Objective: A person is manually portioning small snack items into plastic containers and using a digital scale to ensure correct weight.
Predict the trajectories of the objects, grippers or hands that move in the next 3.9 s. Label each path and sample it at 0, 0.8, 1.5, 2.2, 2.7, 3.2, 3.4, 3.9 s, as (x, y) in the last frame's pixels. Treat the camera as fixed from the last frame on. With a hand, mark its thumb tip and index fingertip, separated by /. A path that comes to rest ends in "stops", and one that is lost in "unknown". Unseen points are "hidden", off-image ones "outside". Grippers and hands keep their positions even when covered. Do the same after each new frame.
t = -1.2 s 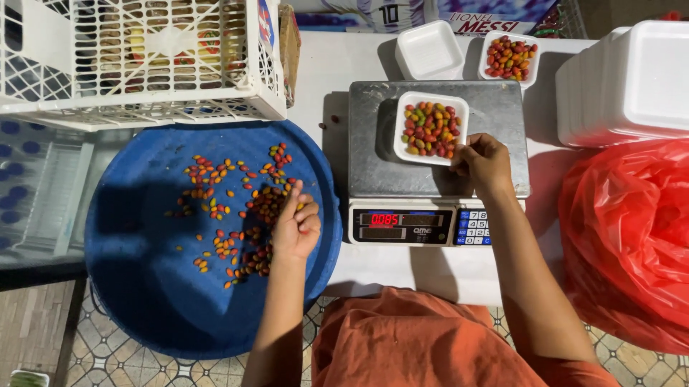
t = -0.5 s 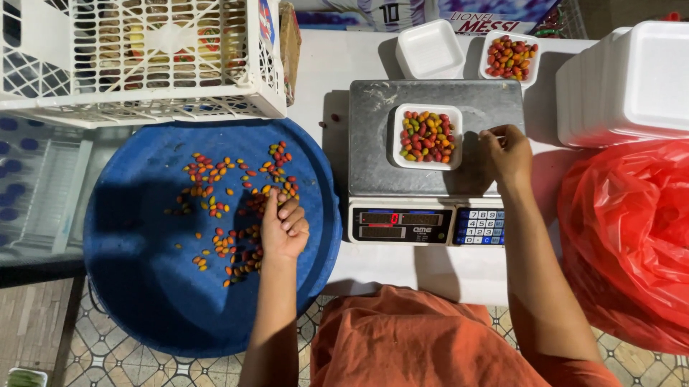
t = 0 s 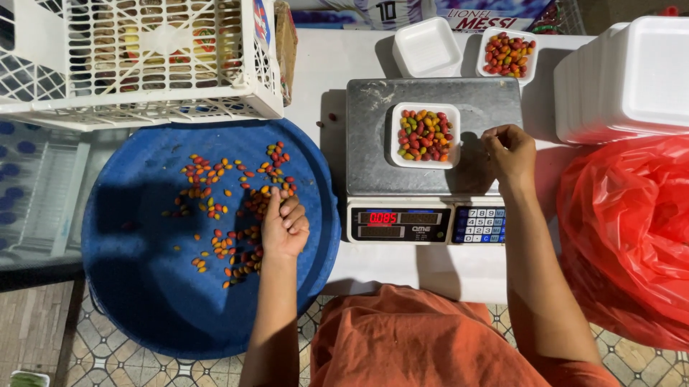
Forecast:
white foam tray of small red and yellow fruits: (425, 135) (425, 135) (425, 135) (425, 135) (425, 135) (425, 135) (428, 134) (404, 77)
left hand: (274, 188)/(283, 196) (270, 189)/(282, 203) (423, 239)/(442, 228) (354, 201)/(355, 183) (339, 191)/(354, 202) (393, 151)/(387, 143) (399, 144)/(392, 139) (368, 98)/(367, 95)
right hand: (486, 136)/(486, 135) (440, 138)/(441, 132) (403, 206)/(401, 218) (453, 202)/(402, 201) (494, 209)/(493, 231) (473, 185)/(469, 189) (474, 195)/(467, 199) (494, 200)/(487, 204)

